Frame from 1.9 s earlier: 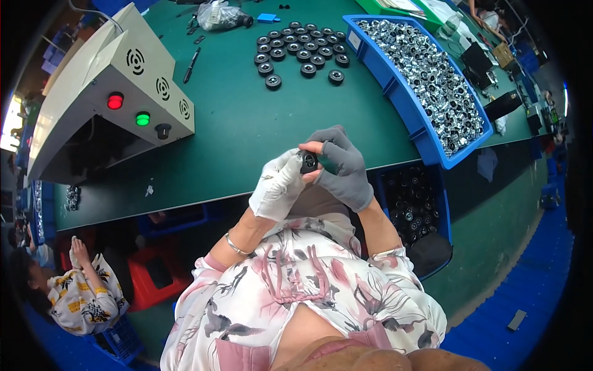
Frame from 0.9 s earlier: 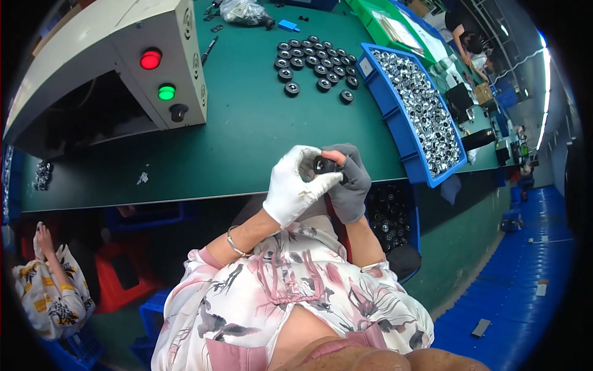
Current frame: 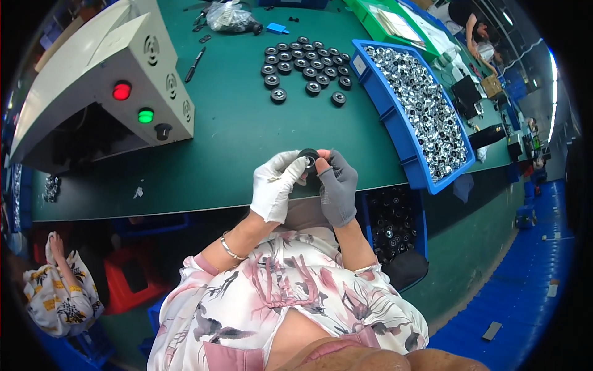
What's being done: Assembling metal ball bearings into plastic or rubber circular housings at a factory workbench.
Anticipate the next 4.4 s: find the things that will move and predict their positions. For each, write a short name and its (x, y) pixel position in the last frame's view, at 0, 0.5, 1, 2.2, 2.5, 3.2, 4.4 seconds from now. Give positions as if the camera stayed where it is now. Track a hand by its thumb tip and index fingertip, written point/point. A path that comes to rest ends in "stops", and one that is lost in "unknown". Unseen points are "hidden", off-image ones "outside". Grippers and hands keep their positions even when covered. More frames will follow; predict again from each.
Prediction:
black rubber wheel with chrome hub: (309, 160) (329, 164) (323, 166) (320, 169) (321, 169) (343, 159) (323, 159)
left hand: (302, 161)/(304, 155) (317, 157)/(324, 158) (310, 150)/(323, 161) (309, 154)/(324, 159) (309, 154)/(326, 159) (308, 152)/(332, 164) (326, 163)/(324, 156)
right hand: (319, 159)/(313, 156) (322, 174)/(325, 148) (316, 181)/(316, 156) (315, 177)/(323, 157) (313, 180)/(323, 159) (350, 165)/(336, 147) (332, 166)/(334, 160)

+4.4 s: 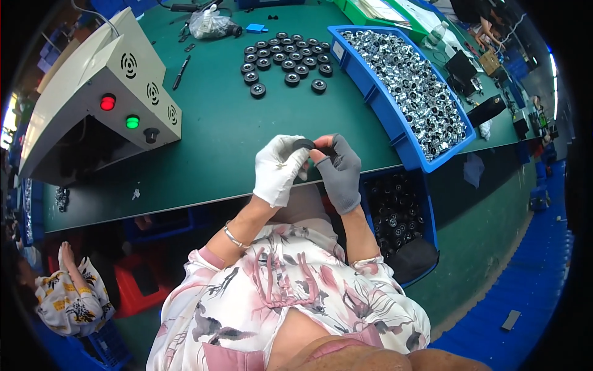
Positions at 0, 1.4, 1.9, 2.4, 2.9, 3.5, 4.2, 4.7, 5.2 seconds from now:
black rubber wheel with chrome hub: (303, 147) (304, 136) (308, 137) (304, 141) (306, 144) (302, 148) (294, 146) (296, 144) (290, 156)
left hand: (306, 150)/(305, 144) (302, 138)/(303, 130) (308, 135)/(308, 129) (306, 144)/(308, 142) (302, 146)/(307, 142) (304, 152)/(307, 146) (297, 146)/(292, 140) (306, 153)/(302, 141) (302, 161)/(293, 150)
right hand: (313, 153)/(314, 146) (311, 144)/(315, 141) (318, 140)/(319, 134) (314, 146)/(316, 138) (319, 143)/(316, 137) (307, 159)/(308, 142) (300, 153)/(301, 145) (304, 156)/(309, 140) (301, 166)/(302, 153)

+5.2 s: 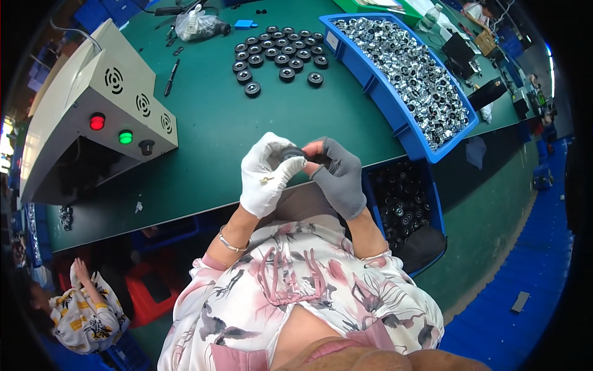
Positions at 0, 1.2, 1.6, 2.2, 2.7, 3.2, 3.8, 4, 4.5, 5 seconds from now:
black rubber wheel with chrome hub: (292, 156) (292, 151) (291, 154) (293, 155) (296, 162) (300, 166) (299, 154) (297, 151) (296, 149) (292, 144)
left hand: (304, 161)/(294, 149) (297, 152)/(290, 144) (293, 154)/(289, 146) (290, 155)/(288, 142) (287, 160)/(292, 157) (298, 174)/(293, 159) (297, 162)/(290, 145) (299, 156)/(294, 144) (297, 151)/(292, 144) (295, 144)/(292, 133)
right hand: (304, 166)/(304, 152) (300, 160)/(301, 145) (299, 168)/(300, 151) (300, 160)/(298, 149) (303, 153)/(299, 155) (308, 158)/(304, 159) (307, 160)/(303, 149) (307, 158)/(305, 145) (309, 154)/(307, 142) (310, 149)/(301, 132)

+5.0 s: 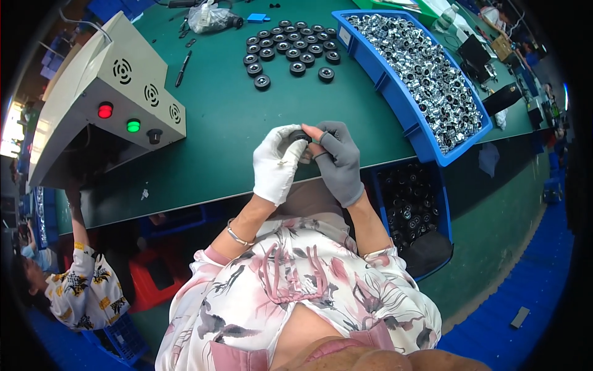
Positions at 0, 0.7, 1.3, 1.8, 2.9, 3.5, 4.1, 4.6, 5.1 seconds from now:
black rubber wheel with chrome hub: (299, 139) (302, 132) (303, 125) (308, 126) (307, 141) (308, 138) (310, 142) (306, 150) (299, 149)
left hand: (302, 139)/(299, 128) (304, 134)/(301, 121) (305, 129)/(299, 114) (307, 132)/(304, 115) (301, 145)/(296, 118) (304, 147)/(298, 119) (302, 148)/(304, 130) (302, 151)/(301, 123) (290, 146)/(302, 124)
right hand: (317, 145)/(308, 127) (313, 141)/(307, 120) (313, 133)/(309, 112) (316, 132)/(312, 111) (302, 156)/(304, 129) (316, 136)/(311, 133) (308, 153)/(309, 128) (307, 160)/(309, 133) (296, 163)/(300, 139)

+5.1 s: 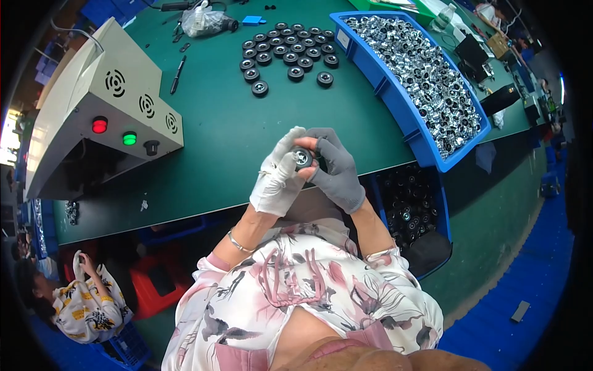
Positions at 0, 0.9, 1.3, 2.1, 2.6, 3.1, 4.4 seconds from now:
black rubber wheel with chrome hub: (301, 158) (308, 160) (304, 161) (291, 155) (303, 92) (303, 85) hidden
left hand: (292, 155)/(303, 132) (291, 149)/(309, 135) (310, 169)/(304, 152) (293, 156)/(289, 132) (133, 158)/(121, 144) (125, 166)/(109, 159) (261, 160)/(251, 140)
right hand: (298, 173)/(301, 148) (306, 170)/(307, 147) (315, 158)/(312, 153) (301, 165)/(292, 137) (307, 100)/(304, 82) (306, 93)/(307, 78) (280, 82)/(274, 72)

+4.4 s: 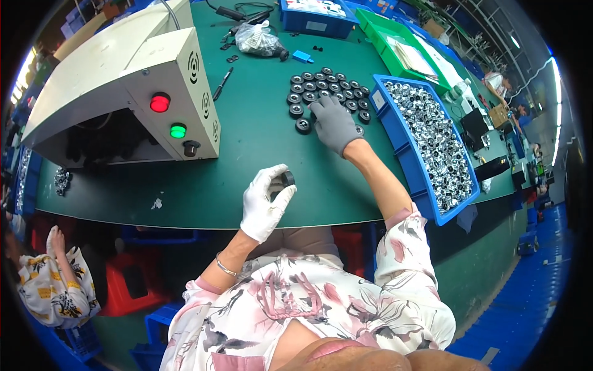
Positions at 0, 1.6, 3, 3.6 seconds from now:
black rubber ring housing: (286, 180) (330, 193) (334, 187) (324, 184)
left hand: (290, 190)/(285, 170) (329, 208)/(326, 168) (337, 198)/(326, 168) (308, 177)/(326, 181)
right hand: (316, 122)/(312, 112) (342, 194)/(330, 185) (440, 164)/(444, 161) (439, 162)/(444, 158)

